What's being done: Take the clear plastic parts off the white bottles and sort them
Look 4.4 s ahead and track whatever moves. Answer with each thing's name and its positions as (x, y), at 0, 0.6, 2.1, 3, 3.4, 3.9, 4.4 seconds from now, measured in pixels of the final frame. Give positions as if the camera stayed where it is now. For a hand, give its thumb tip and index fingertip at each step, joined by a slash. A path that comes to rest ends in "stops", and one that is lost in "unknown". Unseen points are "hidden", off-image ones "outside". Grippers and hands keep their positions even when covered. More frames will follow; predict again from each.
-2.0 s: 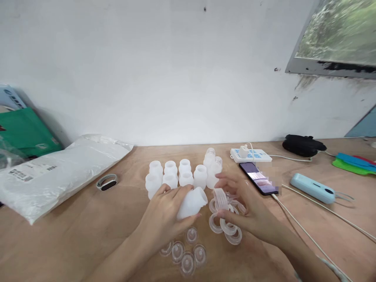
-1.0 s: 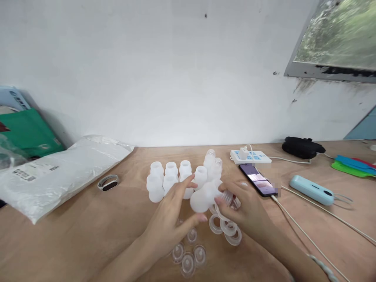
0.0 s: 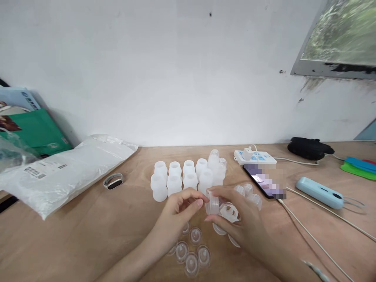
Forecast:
white plastic bottle: (219, 174) (219, 174) (219, 174) (219, 174) (219, 174) (228, 173) (209, 238)
clear screw ring: (212, 203) (209, 212) (229, 187) (253, 232) stops
clear screw ring: (222, 166) (222, 166) (222, 166) (222, 166) (222, 166) (237, 161) (222, 219)
clear silicone nipple: (222, 206) (216, 213) (188, 236) stops
clear silicone nipple: (223, 161) (223, 161) (223, 161) (223, 161) (223, 161) (245, 158) (229, 206)
clear dome cap: (223, 162) (223, 162) (223, 162) (223, 162) (223, 162) (245, 158) (228, 205)
left hand: (206, 201)/(209, 207) (214, 207)/(219, 214) (184, 224)/(186, 237) (195, 219)/(190, 224) (195, 219)/(190, 224) (197, 212)/(198, 209) (218, 264)/(224, 234)
right hand: (207, 216)/(212, 198) (210, 227)/(209, 216) (227, 193)/(224, 179) (256, 228)/(246, 224) (241, 187)/(239, 192) (233, 159)/(239, 159) (223, 194)/(230, 203)

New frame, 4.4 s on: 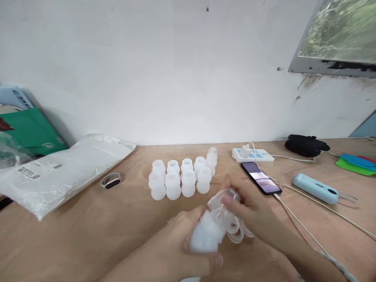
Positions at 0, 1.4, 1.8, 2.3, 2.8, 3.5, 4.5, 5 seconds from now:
white plastic bottle: (206, 236) (196, 223) (194, 218) (181, 233) (191, 222) (218, 175) stops
clear screw ring: (219, 216) (209, 218) (207, 217) (213, 217) (217, 237) (228, 174) (204, 212) (204, 217)
clear silicone nipple: (226, 204) (217, 218) (216, 216) (223, 213) (229, 237) hidden (213, 213) (216, 215)
clear dome cap: (226, 203) (245, 185) stops
left hand: (215, 261)/(221, 231) (204, 234)/(199, 227) (193, 224)/(193, 211) (207, 254)/(205, 235) (213, 254)/(211, 223) (181, 181)/(187, 173) (212, 206)/(218, 222) (216, 212)/(215, 220)
right hand: (221, 192)/(227, 200) (206, 227)/(199, 206) (205, 222)/(200, 214) (223, 217)/(207, 223) (211, 263)/(204, 223) (222, 178)/(221, 173) (210, 226)/(205, 213) (204, 230)/(205, 199)

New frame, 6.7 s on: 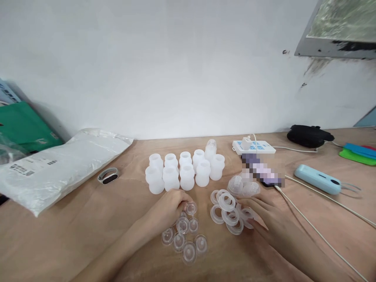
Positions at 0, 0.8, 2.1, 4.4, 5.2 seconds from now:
white plastic bottle: (210, 154) (210, 157) (178, 246) (192, 207) (193, 207)
clear screw ring: (211, 147) (211, 149) (211, 223) (207, 203) (215, 214)
clear silicone nipple: (211, 143) (212, 144) (227, 214) (219, 203) (227, 218)
clear dome cap: (211, 143) (212, 144) (228, 214) (237, 186) (237, 186)
left hand: (183, 207)/(189, 218) (187, 199)/(194, 205) (196, 276)/(208, 253) (183, 216)/(191, 204) (191, 219)/(196, 207)
right hand: (251, 212)/(235, 205) (209, 146)/(208, 141) (232, 217)/(217, 203) (204, 214)/(200, 183) (207, 215)/(207, 211)

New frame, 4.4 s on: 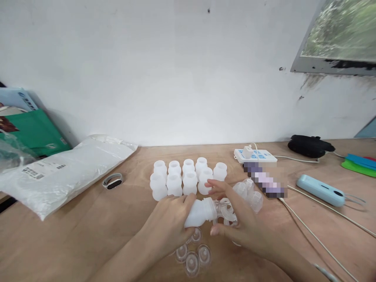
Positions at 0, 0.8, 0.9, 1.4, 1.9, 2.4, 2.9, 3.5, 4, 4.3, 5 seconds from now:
white plastic bottle: (197, 213) (198, 213) (198, 213) (202, 212) (223, 183) (219, 184) (223, 178) stops
clear screw ring: (211, 209) (219, 219) (220, 217) (222, 218) (238, 173) (228, 169) (237, 176) (218, 199) (217, 198) (212, 206) (201, 229)
clear silicone nipple: (223, 209) (231, 222) (231, 220) (231, 217) (243, 175) (243, 176) (243, 176) (233, 189) (224, 199) (223, 209) (209, 227)
left hand: (186, 224)/(194, 212) (195, 226)/(200, 214) (196, 226)/(200, 214) (206, 224)/(206, 208) (206, 215)/(202, 185) (206, 215)/(204, 188) (201, 211)/(205, 197) (200, 211)/(206, 200) (200, 209)/(207, 201) (212, 208)/(212, 216) (210, 225)/(209, 226)
right hand: (208, 221)/(204, 190) (210, 222)/(211, 218) (211, 220)/(212, 217) (214, 212)/(222, 218) (232, 175)/(244, 182) (222, 173)/(229, 176) (226, 176)/(228, 168) (210, 204)/(209, 202) (209, 203)/(208, 194) (208, 216)/(209, 199) (201, 246)/(203, 236)

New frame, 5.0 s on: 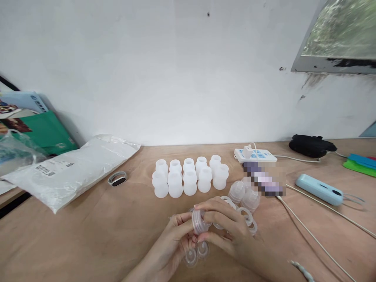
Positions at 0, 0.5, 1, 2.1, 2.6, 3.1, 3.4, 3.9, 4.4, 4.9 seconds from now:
clear screw ring: (199, 222) (202, 227) (245, 188) (238, 210) (240, 211) stops
clear silicone nipple: (206, 220) (211, 222) (180, 203) (178, 194) (194, 214) (204, 231) stops
left hand: (207, 218)/(206, 220) (205, 222)/(202, 226) (182, 199)/(175, 209) (177, 191)/(178, 201) (191, 209)/(195, 213) (182, 195)/(185, 194) (180, 195)/(184, 196) (180, 195)/(183, 198) (181, 197)/(185, 204) (193, 226)/(196, 230)
right hand: (198, 236)/(200, 228) (200, 247)/(197, 218) (244, 195)/(238, 185) (235, 208)/(238, 206) (209, 223)/(205, 216) (206, 228)/(207, 234) (208, 230)/(208, 235) (206, 228)/(206, 234) (206, 229)/(206, 234) (206, 226)/(205, 230)

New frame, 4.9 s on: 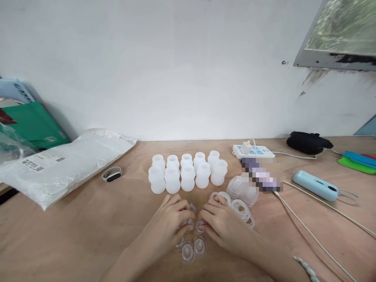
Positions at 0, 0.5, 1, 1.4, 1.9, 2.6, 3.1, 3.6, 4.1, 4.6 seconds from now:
clear silicone nipple: (181, 223) (181, 223) (181, 223) (181, 223) (181, 223) (181, 223) (181, 223) (180, 221) (180, 212) (199, 212)
clear screw ring: (223, 198) (223, 198) (223, 198) (223, 198) (222, 202) (223, 201) (222, 201) (222, 201) (219, 197) (213, 213)
left hand: (190, 222)/(193, 226) (189, 220)/(189, 230) (188, 218)/(189, 229) (190, 220)/(190, 229) (162, 185)/(163, 178) (158, 180)/(139, 163) (171, 204)/(175, 193) (172, 227)/(183, 228) (174, 208)/(182, 213) (214, 211)/(210, 211)
right hand: (203, 222)/(203, 226) (203, 223)/(205, 229) (204, 223)/(204, 229) (203, 224)/(204, 229) (220, 194)/(219, 200) (233, 185)/(228, 189) (221, 206)/(219, 198) (222, 206)/(218, 200) (220, 203)/(215, 196) (216, 225)/(213, 210)

